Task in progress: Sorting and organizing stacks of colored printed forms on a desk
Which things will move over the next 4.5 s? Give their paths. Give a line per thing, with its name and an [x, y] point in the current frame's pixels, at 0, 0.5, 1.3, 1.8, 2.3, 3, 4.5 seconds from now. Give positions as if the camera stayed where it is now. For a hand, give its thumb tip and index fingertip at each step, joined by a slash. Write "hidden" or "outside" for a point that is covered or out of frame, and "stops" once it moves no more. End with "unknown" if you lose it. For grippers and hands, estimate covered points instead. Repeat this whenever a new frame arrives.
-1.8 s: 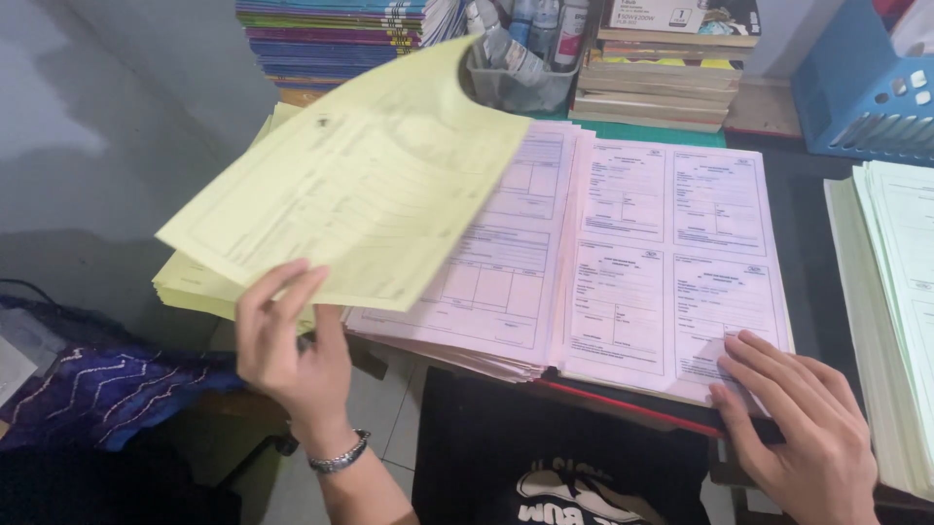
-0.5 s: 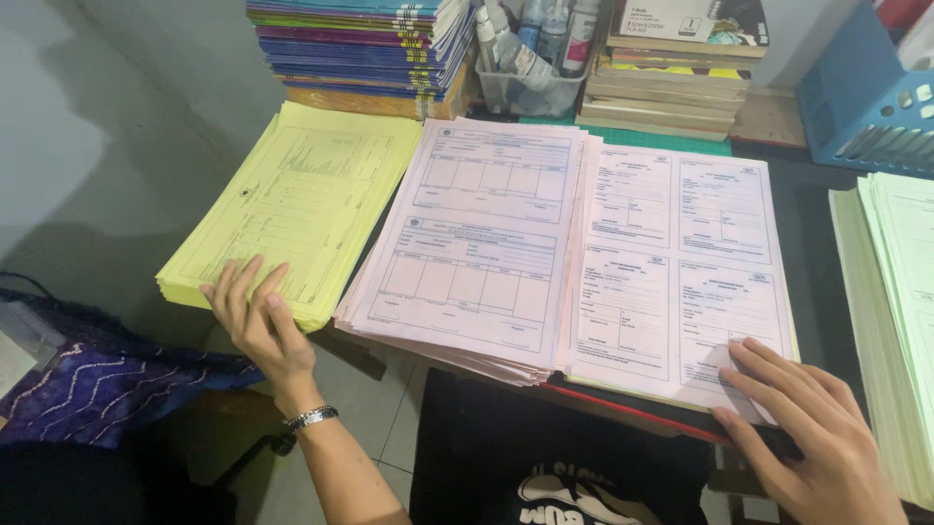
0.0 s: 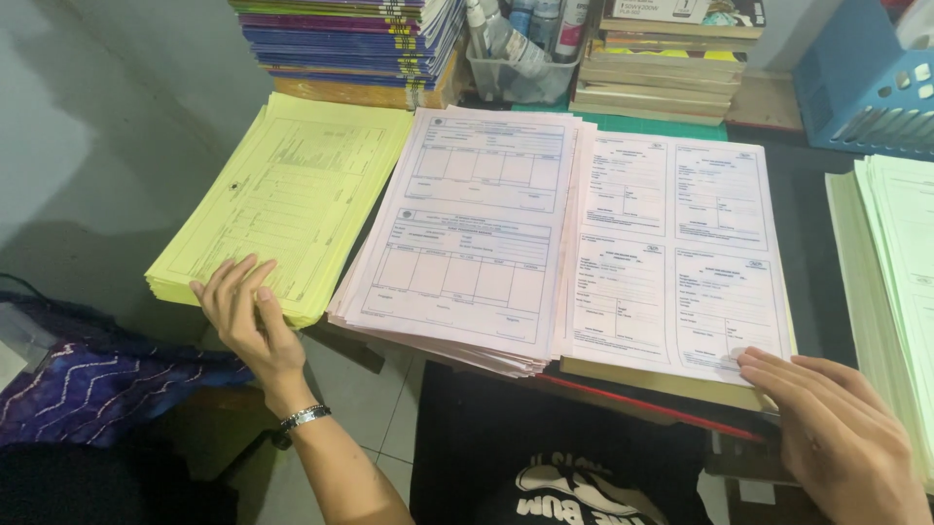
pink four-panel form: [673, 248] [684, 271] [667, 287] [483, 216] [473, 213] stops
yellow form with dense table: hidden [673, 257] [673, 257] [673, 257] [673, 257] [673, 257] [692, 307]
left hand: [261, 289]/[278, 266] [256, 276]/[276, 256] [606, 359]/[608, 347] [433, 294]/[427, 272] [417, 307]/[432, 279] [462, 340]/[434, 303] [650, 416]/[665, 420]
right hand: [765, 411]/[747, 362] [820, 416]/[800, 382] [680, 466]/[691, 411] [723, 382]/[727, 349] [721, 379]/[724, 351] [717, 420]/[713, 352] outside/[714, 447]

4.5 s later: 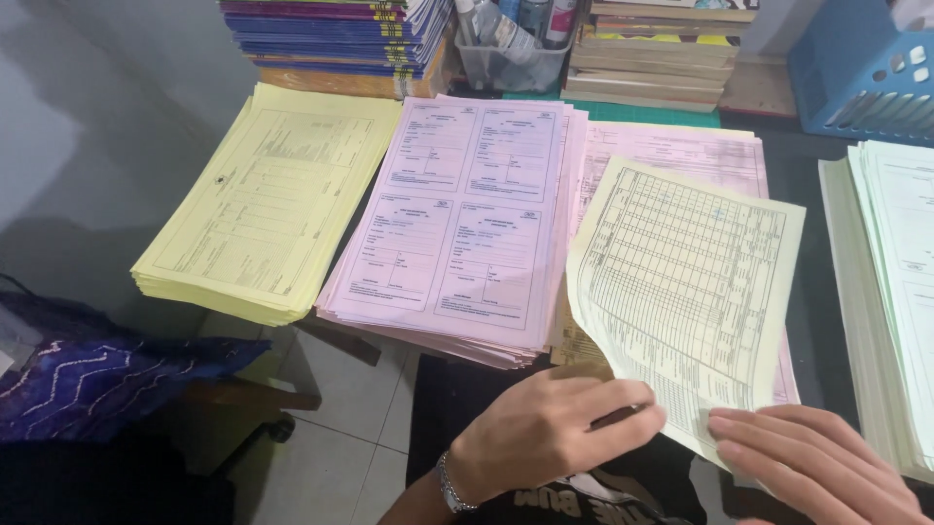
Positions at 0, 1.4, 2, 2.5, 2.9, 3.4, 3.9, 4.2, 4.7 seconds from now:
yellow form with dense table: [683, 299] [274, 194] stops
pink form with ink smudges: [686, 155] [666, 243] [667, 242] [669, 243] [674, 241] [666, 287] [495, 200] [477, 207] [465, 210]
left hand: [640, 410]/[654, 414] [232, 292]/[238, 273] [219, 306]/[244, 275] [250, 284]/[252, 264] [344, 273]/[339, 255] [594, 361]/[601, 353] [426, 289]/[456, 265] [397, 295]/[424, 278] [375, 306]/[397, 280]
right hand: outside/[704, 440] [729, 384]/[718, 359] [733, 381]/[717, 355] [751, 374]/[733, 351] [751, 383]/[745, 371] [657, 445]/[659, 409] [707, 382]/[714, 349] stops

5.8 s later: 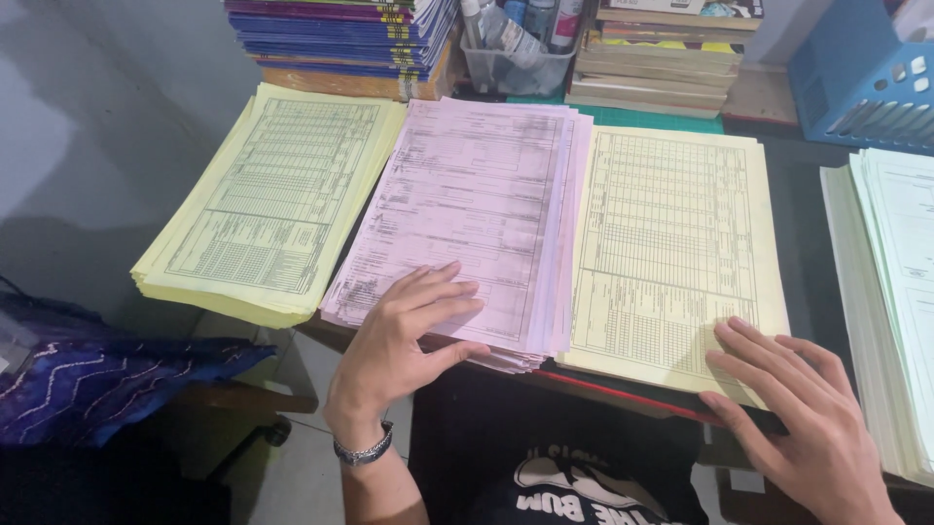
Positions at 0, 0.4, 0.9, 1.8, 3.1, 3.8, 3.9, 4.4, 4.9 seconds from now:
yellow form with dense table: [673, 252] [675, 253] [674, 257] [668, 285] [279, 192] [271, 199] [273, 199] [273, 194] [279, 191]
left hand: [487, 357]/[484, 307] [485, 352]/[481, 306] [494, 345]/[481, 298] [630, 380]/[640, 379] [238, 281]/[241, 272] [210, 290]/[223, 285] [216, 287]/[229, 284] [245, 293]/[251, 266] [242, 289]/[251, 267]
right hand: [708, 397]/[708, 357] [756, 370]/[737, 366] [786, 370]/[782, 358] [708, 475]/[694, 404] [701, 398]/[703, 366] [702, 389]/[704, 363] [700, 392]/[702, 364] [717, 381]/[706, 359] [734, 375]/[723, 365]

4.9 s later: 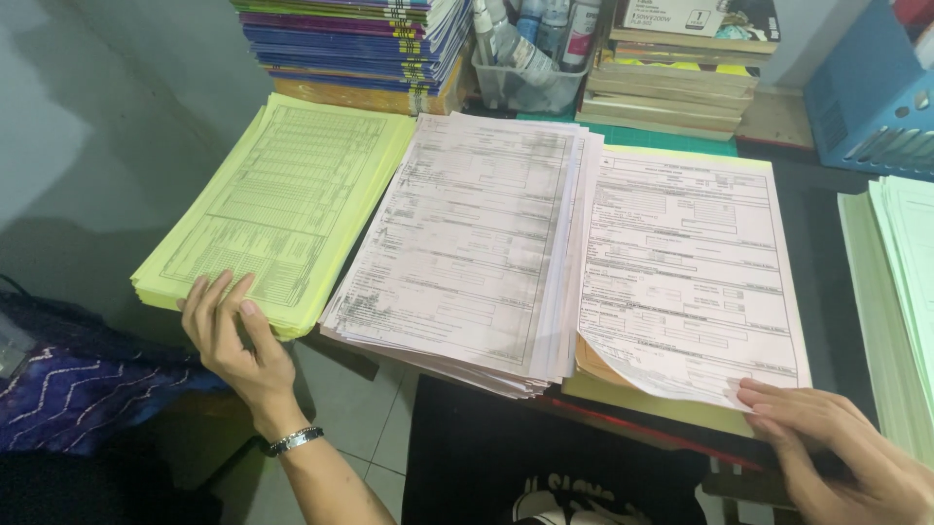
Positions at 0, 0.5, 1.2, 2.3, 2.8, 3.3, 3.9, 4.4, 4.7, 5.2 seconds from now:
pink form with boxed sections: [683, 274] [690, 269] [677, 328] [480, 228] stops
yellow grid form with black bar: [642, 404] [642, 404] [642, 404] [642, 404] [642, 404] [642, 404] [693, 279] [703, 283] [690, 300] [658, 329]
left hand: [243, 302]/[253, 279] [413, 320]/[401, 307] [644, 438]/[650, 424] [438, 338]/[451, 317] [433, 345]/[441, 319] [484, 373]/[484, 335] [484, 373]/[482, 335] [499, 370]/[486, 325] [610, 426]/[635, 376] [581, 385]/[587, 386]
right hand: [757, 416]/[745, 405] [786, 423]/[779, 396] outside/[759, 436] [739, 391]/[738, 379] [743, 387]/[742, 380] [720, 437]/[721, 381] [765, 412]/[753, 409] [798, 432]/[818, 412] [711, 451]/[722, 436] [769, 417]/[775, 380]

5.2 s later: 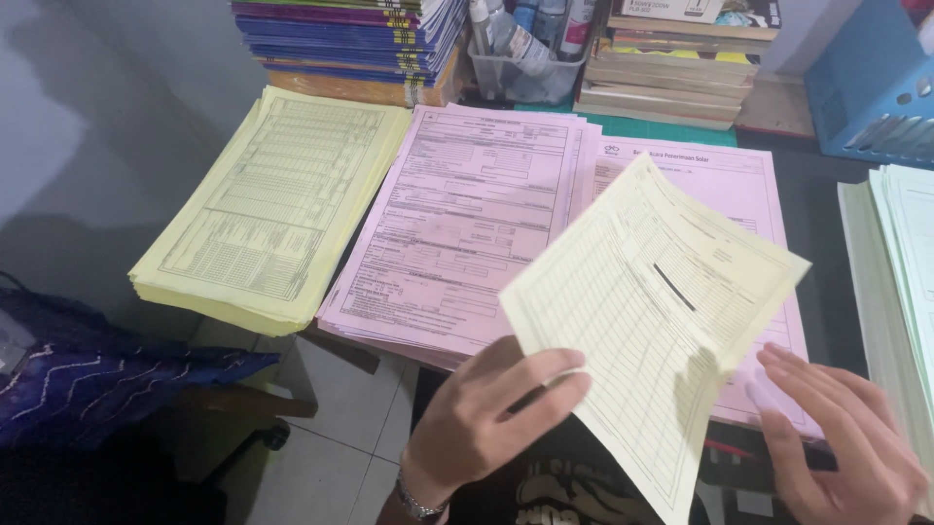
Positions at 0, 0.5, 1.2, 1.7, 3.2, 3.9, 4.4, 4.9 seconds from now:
yellow grid form with black bar: [649, 321] [361, 214] [285, 211] [277, 202] stops
pink form with logo and signature lines: [722, 190] [722, 190] [722, 190] [722, 190] [694, 278] [531, 252] [471, 230] [466, 230]
left hand: [573, 378]/[578, 379] [291, 296]/[290, 286] [211, 309]/[222, 286] [218, 298]/[220, 276] [533, 353]/[506, 307] [488, 326]/[494, 311] [398, 311]/[416, 296] [449, 356]/[422, 298]
right hand: [762, 409]/[769, 372] [740, 387]/[740, 374] [734, 390]/[736, 374] [734, 391]/[735, 374] [726, 462]/[727, 434] [745, 397]/[756, 360] [741, 386]/[744, 360] [725, 418]/[725, 361]

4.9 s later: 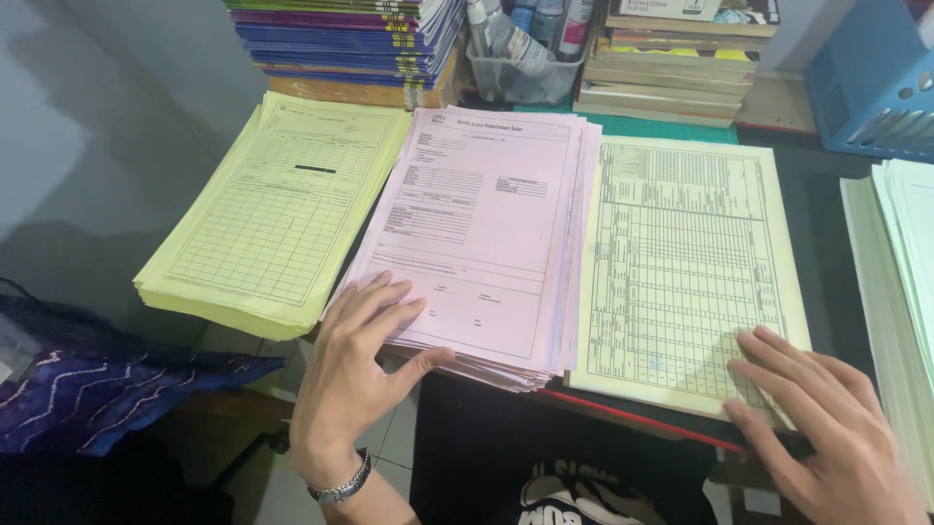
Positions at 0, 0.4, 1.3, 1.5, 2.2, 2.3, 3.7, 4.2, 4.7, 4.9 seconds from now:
pale yellow form with dense grid: [684, 267] [689, 269] [686, 293] [691, 312] [652, 324] [586, 293] [284, 204] stops
pink form with two tables: hidden hidden [705, 167] [705, 167] [705, 167] [705, 167] [705, 167] [705, 167] [688, 267] [688, 267]
left hand: [452, 359]/[424, 302] [480, 328]/[457, 295] [658, 421]/[685, 393] [625, 409]/[645, 410] [570, 394]/[565, 382] [517, 377]/[520, 359] [229, 303]/[247, 285] [251, 298]/[257, 269] stops
right hand: [730, 419]/[729, 361] [771, 430]/[759, 407] [745, 464]/[755, 443] outside/[731, 468] [811, 407]/[777, 377] [807, 401]/[776, 379] [784, 393]/[762, 385] [753, 396]/[745, 385] [769, 429]/[741, 384] [776, 421]/[756, 403]

